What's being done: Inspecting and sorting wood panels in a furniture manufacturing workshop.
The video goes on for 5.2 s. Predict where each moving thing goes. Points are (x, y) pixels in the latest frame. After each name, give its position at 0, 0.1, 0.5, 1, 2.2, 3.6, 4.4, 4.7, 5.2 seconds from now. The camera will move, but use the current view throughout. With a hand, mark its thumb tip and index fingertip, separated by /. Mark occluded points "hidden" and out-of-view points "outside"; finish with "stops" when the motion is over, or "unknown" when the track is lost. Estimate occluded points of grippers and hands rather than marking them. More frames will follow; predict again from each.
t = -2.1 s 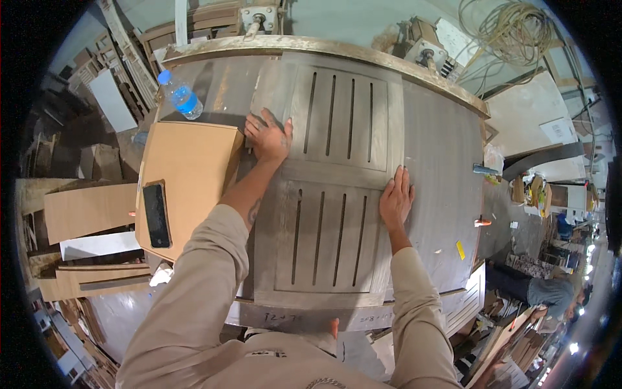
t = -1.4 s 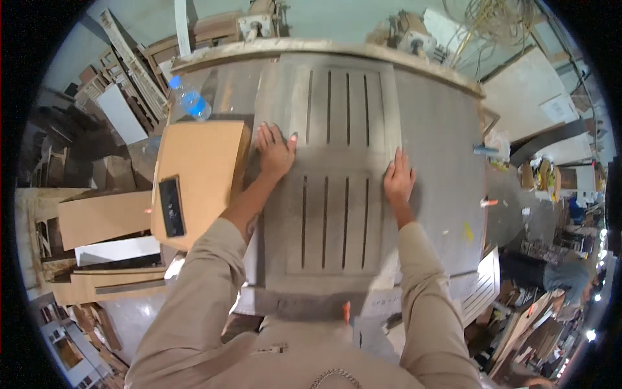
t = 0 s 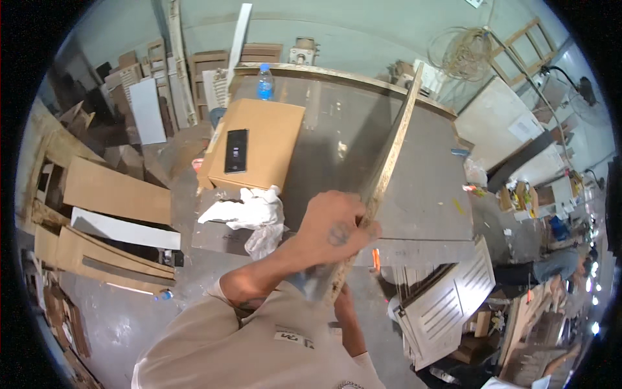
slotted wooden door panel: (374, 185) (390, 192) (411, 196) (433, 276) outside hidden hidden hidden hidden
slotted wooden door panel: (450, 300) (450, 300) (450, 300) (450, 300) (450, 300) (556, 294) (426, 126) (361, 109) (362, 106)
left hand: (376, 227)/(351, 226) (391, 238)/(366, 238) (355, 214)/(345, 213) (364, 218)/(360, 221) outside/(281, 381) (450, 316)/(439, 315) (361, 208)/(349, 211) (334, 191)/(315, 180) (325, 183)/(315, 167)
right hand: (335, 279)/(335, 271) (348, 278)/(349, 268) (426, 281)/(430, 269) (393, 370)/(398, 360) (208, 368)/(200, 365) (448, 352)/(440, 357) (439, 227)/(436, 241) (412, 202)/(417, 207) (396, 206)/(410, 198)

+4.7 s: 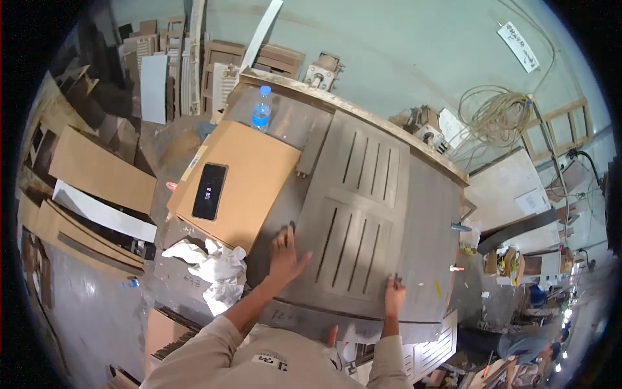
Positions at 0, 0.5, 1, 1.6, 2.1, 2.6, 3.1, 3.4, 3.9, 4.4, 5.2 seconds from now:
slotted wooden door panel: (356, 204) (351, 207) (349, 204) (356, 204) (357, 203) (355, 204) (357, 204) (353, 203) (352, 205) (379, 241) (398, 297)
left hand: (308, 254)/(291, 235) (302, 239)/(295, 219) (329, 155)/(309, 137) (330, 148)/(311, 134) (329, 148)/(310, 135) (329, 147)/(310, 134) (330, 148)/(311, 135) (325, 155)/(310, 139) (288, 237)/(278, 240) (274, 225)/(273, 218) (329, 247)/(326, 259)
right hand: (391, 277)/(396, 280) (373, 276)/(391, 270) (371, 277)/(390, 272) (372, 277)/(390, 271) (373, 275)/(388, 267) (383, 210)/(403, 208) (383, 211)/(403, 210) (383, 209)/(402, 207) (375, 293)/(386, 288) (327, 306)/(330, 302) (381, 351)/(384, 337)

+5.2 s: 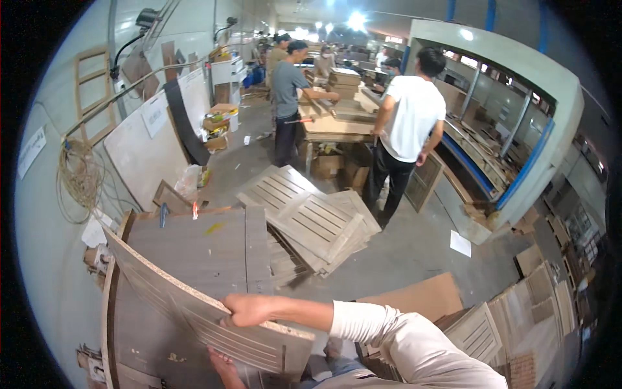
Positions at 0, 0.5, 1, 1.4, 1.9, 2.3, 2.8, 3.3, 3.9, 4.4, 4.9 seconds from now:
slotted wooden door panel: (190, 311) (297, 251) (484, 346) (475, 360) (469, 350) (458, 346) hidden hidden hidden hidden hidden
slotted wooden door panel: (296, 206) (296, 206) (296, 206) (296, 206) (296, 206) (296, 206) (293, 206) (297, 207) (275, 185) (176, 291) (168, 331)
left hand: (206, 348)/(218, 347) (225, 310)/(239, 300) (430, 339)/(419, 347) (434, 353)/(417, 363) (400, 356)/(393, 361) (322, 325)/(321, 331) (309, 261)/(301, 270) (303, 254)/(306, 263) (284, 206)/(282, 215) (211, 345)/(215, 342) (206, 372)/(198, 385)
right hand: (224, 326)/(222, 317) (406, 355)/(399, 338) outside outside outside (360, 346)/(360, 344) (344, 234)/(352, 223) (348, 211)/(354, 217) (338, 213)/(342, 224) (252, 251)/(265, 256) (216, 289)/(216, 281)

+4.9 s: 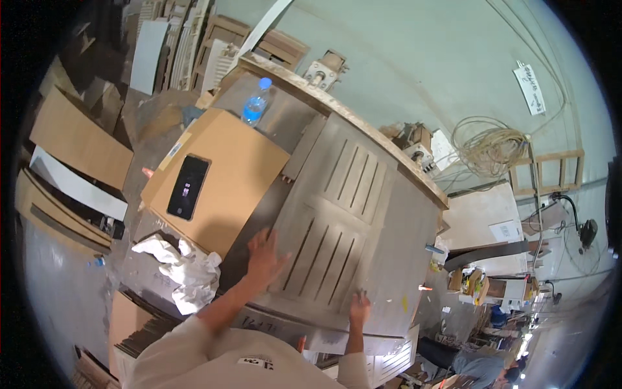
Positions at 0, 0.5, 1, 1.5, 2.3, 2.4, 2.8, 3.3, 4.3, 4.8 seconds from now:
slotted wooden door panel: (335, 216) (336, 219) (332, 219) (330, 221) (330, 221) (329, 222) (330, 221) (329, 219) (343, 225) (337, 230)
left hand: (287, 256)/(274, 234) (284, 252)/(282, 232) (278, 254)/(277, 233) (317, 159)/(301, 141) (318, 159)/(302, 143) (318, 160)/(302, 143) (318, 160)/(303, 143) (312, 166)/(300, 147) (242, 250)/(240, 254) (263, 318)/(248, 320)
right hand: (355, 295)/(361, 296) (346, 296)/(362, 291) (349, 290)/(366, 284) (349, 278)/(365, 271) (349, 280)/(365, 272) (350, 280)/(365, 272) (350, 279)/(365, 272) (348, 277)/(364, 270) (344, 321)/(358, 312) (318, 341)/(322, 336)

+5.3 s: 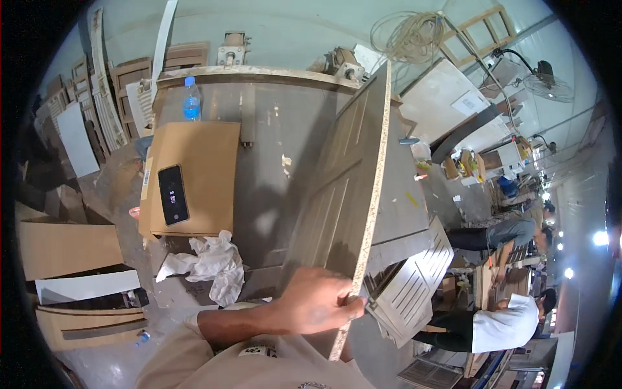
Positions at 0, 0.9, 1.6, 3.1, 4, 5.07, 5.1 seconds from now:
slotted wooden door panel: (345, 185) (354, 219) (397, 348) outside outside hidden hidden
left hand: (362, 305)/(339, 304) (273, 223)/(279, 233) (331, 294)/(328, 290) outside (277, 379)/(273, 368) (370, 283)/(356, 277) (372, 284)/(357, 279)
right hand: (341, 283)/(327, 276) (415, 272)/(411, 260) outside outside (202, 382)/(202, 382) (392, 324)/(400, 327) (392, 323)/(400, 327)

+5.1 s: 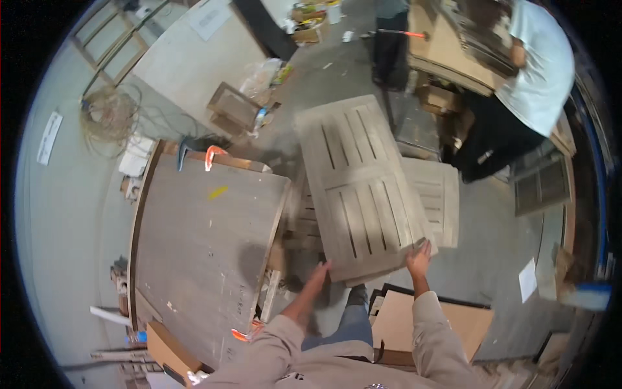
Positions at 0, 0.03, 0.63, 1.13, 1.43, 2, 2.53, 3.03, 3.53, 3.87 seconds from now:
slotted wooden door panel: (358, 177) (359, 171) (322, 156) (167, 293) (148, 339) (143, 332) (144, 336) (134, 330) (115, 319) (118, 316)
left hand: (327, 260)/(320, 263) (329, 258)/(324, 262) (341, 227)/(335, 238) (233, 325)/(248, 326) (210, 349)/(227, 349) (204, 321)/(194, 325) (206, 328)/(199, 330) (205, 328)/(194, 330) (158, 294)/(154, 307) (157, 295)/(153, 307)
right hand: (409, 250)/(424, 237) (409, 249)/(425, 237) (409, 211)/(403, 216) (316, 225)/(322, 223) (234, 246)/(248, 237) (215, 255)/(215, 241) (219, 268)/(213, 250) (209, 270)/(205, 250) (198, 270)/(193, 252) (198, 270)/(193, 253)

